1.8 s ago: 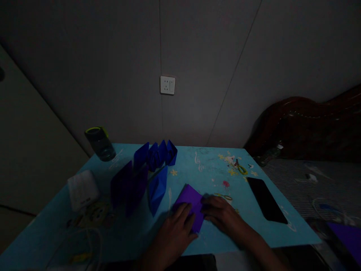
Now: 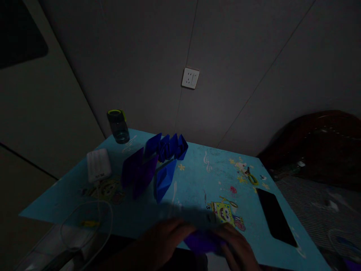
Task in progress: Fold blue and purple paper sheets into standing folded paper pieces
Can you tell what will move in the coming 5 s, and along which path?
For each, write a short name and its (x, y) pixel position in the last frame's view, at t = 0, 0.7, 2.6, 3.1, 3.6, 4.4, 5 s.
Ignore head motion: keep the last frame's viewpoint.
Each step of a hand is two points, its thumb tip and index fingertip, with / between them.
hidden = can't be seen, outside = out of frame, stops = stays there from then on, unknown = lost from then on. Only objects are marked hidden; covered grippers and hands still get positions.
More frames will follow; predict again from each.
purple origami paper: (202, 242) (196, 207) (199, 182) (200, 188) (200, 187) (203, 193) (211, 194)
left hand: (181, 233)/(199, 228) (192, 229)/(200, 206) (200, 191)/(194, 172) (195, 195)/(195, 172) (199, 189)/(199, 179) unknown
right hand: (218, 245)/(211, 229) (209, 216)/(198, 204) (205, 187)/(198, 178) (209, 186)/(205, 178) (214, 189)/(206, 189) (212, 185)/(210, 189) (231, 179)/(228, 180)

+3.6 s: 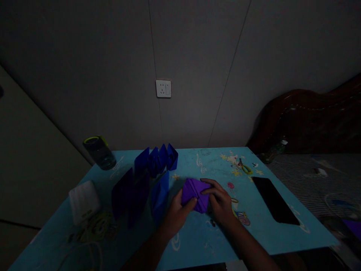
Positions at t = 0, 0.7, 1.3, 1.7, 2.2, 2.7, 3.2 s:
purple origami paper: (196, 194) (199, 200) (206, 199) (205, 193) (199, 188) (197, 197) (199, 191)
right hand: (210, 193)/(202, 195) (206, 189)/(206, 194) (223, 177)/(221, 178) (208, 187)/(208, 183) (202, 188)/(206, 193) (200, 191)/(202, 199) (200, 186)/(200, 196)

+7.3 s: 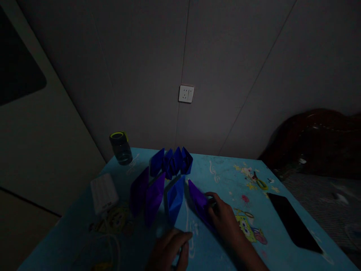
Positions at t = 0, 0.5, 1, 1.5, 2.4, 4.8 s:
purple origami paper: (201, 205) (207, 218) (208, 210) (207, 213) (208, 221) (229, 225)
right hand: (209, 206)/(204, 196) (219, 223)/(211, 215) (210, 210)/(211, 205) (218, 217)/(215, 208) (223, 241)/(220, 218) (253, 215)/(244, 222)

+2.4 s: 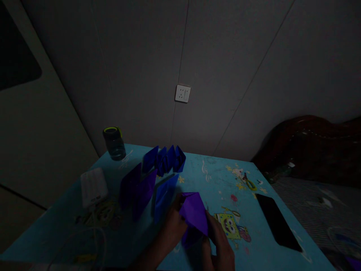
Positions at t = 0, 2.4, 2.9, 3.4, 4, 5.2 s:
purple origami paper: (193, 216) (211, 219) (220, 213) (212, 208) (211, 200) (208, 197)
light blue paper boat: (165, 195) hidden hidden hidden hidden (170, 213)
right hand: (207, 235)/(206, 214) (236, 210)/(228, 218) (255, 188)/(253, 198) (223, 175)/(219, 171) (226, 225)/(221, 213) (182, 198)/(176, 199)

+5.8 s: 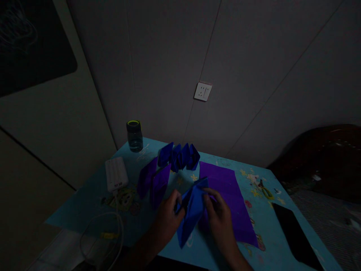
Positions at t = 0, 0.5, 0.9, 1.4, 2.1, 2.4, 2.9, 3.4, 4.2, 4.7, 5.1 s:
light blue paper boat: (192, 209) (189, 206) (189, 206) (191, 202) (193, 203) (192, 203) (189, 204) (192, 211) (194, 205) (204, 204) (206, 207)
left hand: (182, 208)/(181, 208) (179, 202)/(181, 200) (183, 196)/(183, 199) (184, 198)/(185, 201) (185, 202)/(186, 202) (186, 206)/(187, 197) (181, 210)/(188, 196) (184, 217)/(189, 195) (189, 205)/(192, 194) (191, 211)/(197, 199) (196, 205)/(196, 197)
right hand: (204, 195)/(201, 191) (199, 196)/(202, 190) (200, 197)/(206, 206) (196, 202)/(197, 196) (197, 203)/(197, 196) (195, 204)/(196, 193) (199, 209)/(193, 195) (194, 211)/(191, 199) (201, 208)/(197, 196) (204, 205)/(206, 197) (206, 207)/(210, 211)

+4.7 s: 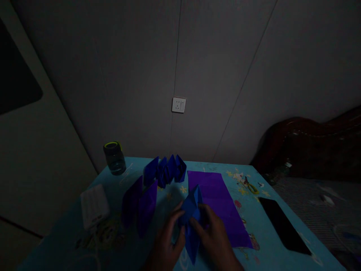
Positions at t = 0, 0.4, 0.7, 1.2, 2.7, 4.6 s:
light blue paper boat: (192, 216) (195, 219) (194, 221) (193, 214) (206, 189) (202, 205)
left hand: (180, 227)/(184, 213) (184, 219)/(184, 211) (183, 216)/(184, 211) (179, 209)/(178, 225) (185, 218)/(194, 210) (180, 220)/(179, 214)
right hand: (192, 218)/(193, 208) (195, 218)/(200, 222) (198, 221)/(200, 225) (205, 222)/(203, 212) (207, 194)/(211, 187) (206, 205)/(208, 195)

